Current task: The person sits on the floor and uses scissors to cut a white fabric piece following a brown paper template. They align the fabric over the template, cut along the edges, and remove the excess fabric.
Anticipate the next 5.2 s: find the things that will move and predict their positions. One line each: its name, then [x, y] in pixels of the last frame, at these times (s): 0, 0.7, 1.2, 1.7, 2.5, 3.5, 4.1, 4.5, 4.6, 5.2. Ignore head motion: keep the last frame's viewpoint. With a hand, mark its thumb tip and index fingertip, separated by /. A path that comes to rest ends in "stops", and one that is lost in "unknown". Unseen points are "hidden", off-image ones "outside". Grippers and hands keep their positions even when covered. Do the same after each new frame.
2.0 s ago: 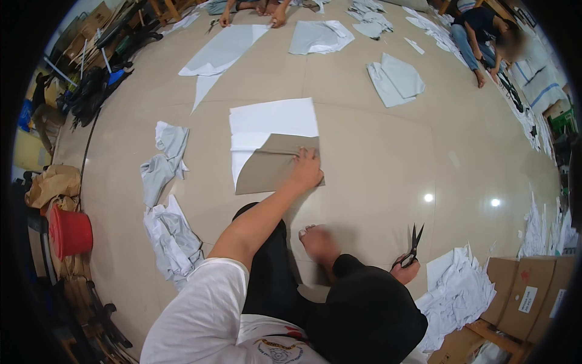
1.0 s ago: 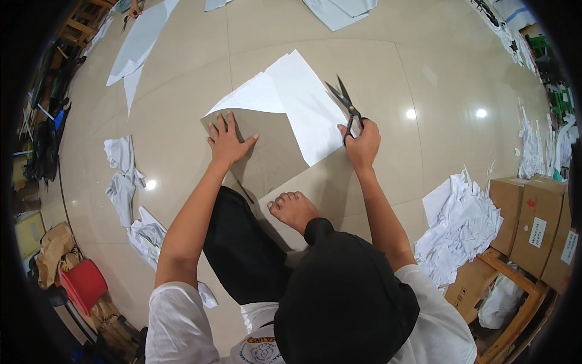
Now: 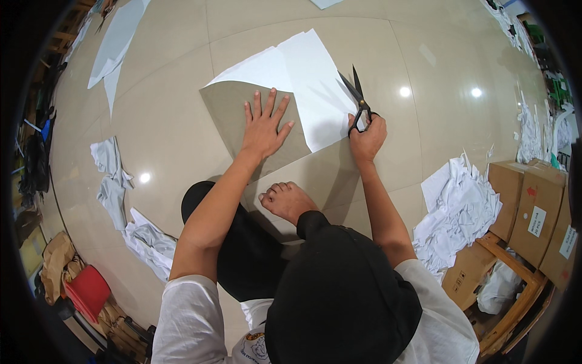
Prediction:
black scissors: [362, 103] [362, 103] [362, 103] [361, 103] [361, 102] [366, 119] [345, 181] [338, 189] [339, 188] [334, 184]
left hand: [291, 123]/[286, 96] [303, 160]/[300, 150] [301, 155]/[301, 152] [304, 155]/[303, 152] [297, 123]/[287, 97] [238, 97]/[211, 85] [240, 91]/[214, 76] [281, 103]/[261, 79] [288, 105]/[270, 80] [287, 118]/[270, 97]
right hand: [350, 117]/[369, 116] [350, 117]/[368, 116] [350, 118]/[369, 116] [350, 117]/[369, 116] [349, 117]/[368, 116] [349, 131]/[364, 131] [341, 199]/[353, 205] [336, 208]/[347, 214] [337, 207]/[348, 213] [336, 201]/[345, 208]

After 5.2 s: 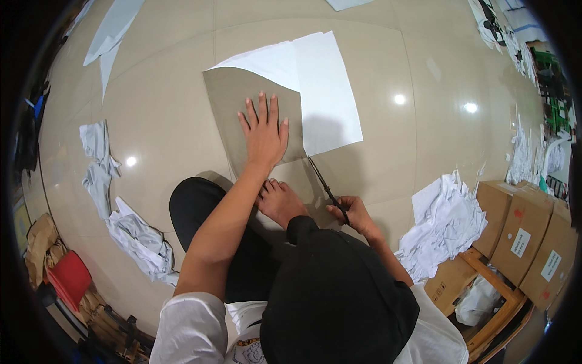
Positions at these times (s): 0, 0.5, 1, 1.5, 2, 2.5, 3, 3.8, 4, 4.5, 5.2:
black scissors: [327, 189] [325, 186] [324, 184] [323, 184] [323, 183] [323, 184] [324, 187] [321, 182] [321, 182] [317, 183] [313, 179]
right hand: [328, 207]/[336, 215] [323, 203]/[332, 211] [321, 201]/[333, 210] [322, 201]/[331, 210] [323, 202]/[330, 210] [323, 202]/[330, 210] [324, 204]/[330, 212] [321, 201]/[327, 208] [320, 200]/[326, 208] [315, 201]/[321, 209] [309, 198]/[313, 206]

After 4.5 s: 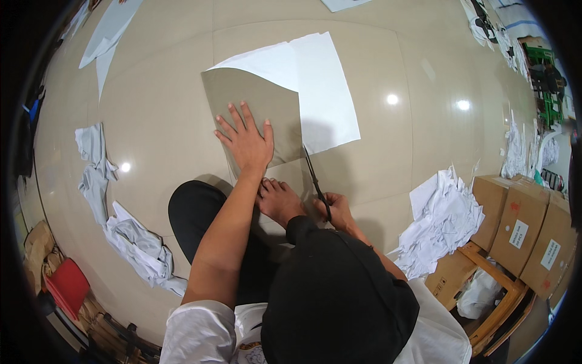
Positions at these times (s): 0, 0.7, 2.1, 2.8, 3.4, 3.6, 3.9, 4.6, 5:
black scissors: [316, 182] [311, 178] [306, 179] [306, 179] [306, 175] [306, 172] stops
right hand: [314, 200]/[320, 209] [308, 198]/[312, 206] [299, 200]/[302, 207] [300, 200]/[303, 208] [300, 198]/[301, 203] [300, 194]/[301, 200] stops

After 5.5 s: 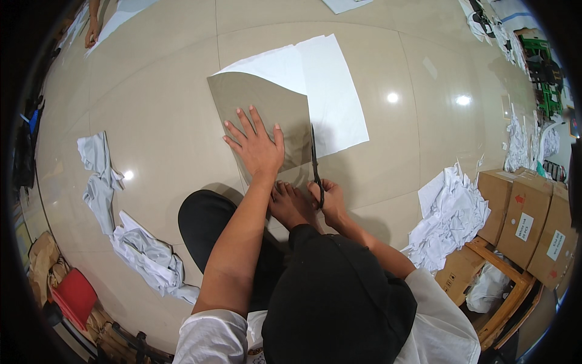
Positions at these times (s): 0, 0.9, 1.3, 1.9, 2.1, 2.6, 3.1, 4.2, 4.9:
black scissors: [315, 163] [313, 162] [313, 156] [312, 155] [313, 155] [313, 145] [313, 144] [311, 136] [311, 133]
right hand: [309, 182]/[313, 192] [307, 182]/[311, 191] [306, 174]/[311, 185] [304, 172]/[309, 182] [305, 172]/[310, 182] [304, 164]/[311, 174] [304, 163]/[311, 172] [303, 156]/[310, 165] [303, 152]/[309, 162]

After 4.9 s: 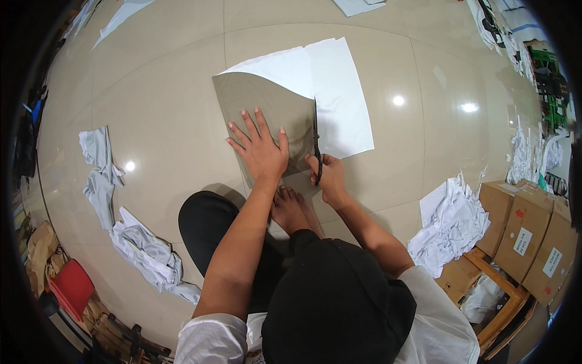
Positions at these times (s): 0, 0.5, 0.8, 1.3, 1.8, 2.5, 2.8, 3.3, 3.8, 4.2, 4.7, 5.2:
black scissors: [316, 137] [327, 137] [345, 151] [347, 140] [350, 131] [349, 124] [349, 119] [347, 119] [346, 118] [346, 119] stops
right hand: [308, 157]/[313, 167] [323, 155]/[329, 165] [345, 171]/[354, 179] [353, 160]/[363, 166] [358, 148]/[369, 154] [358, 139]/[373, 142] [358, 136]/[374, 137] [356, 135]/[369, 137] [356, 136]/[370, 138] [356, 136]/[370, 138] [356, 139]/[368, 141] [354, 141]/[369, 143]

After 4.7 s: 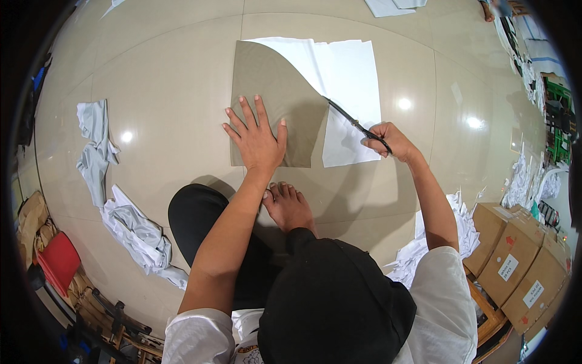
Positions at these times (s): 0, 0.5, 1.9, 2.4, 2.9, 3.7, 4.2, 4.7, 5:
black scissors: [356, 123] [354, 125] [347, 121] [344, 123] [339, 117] [338, 115] [331, 107] stops
right hand: [364, 143]/[375, 147] [362, 145]/[377, 150] [353, 142]/[368, 147] [349, 143]/[363, 149] [342, 138]/[355, 145] [342, 138]/[359, 146] [337, 130]/[351, 137] stops

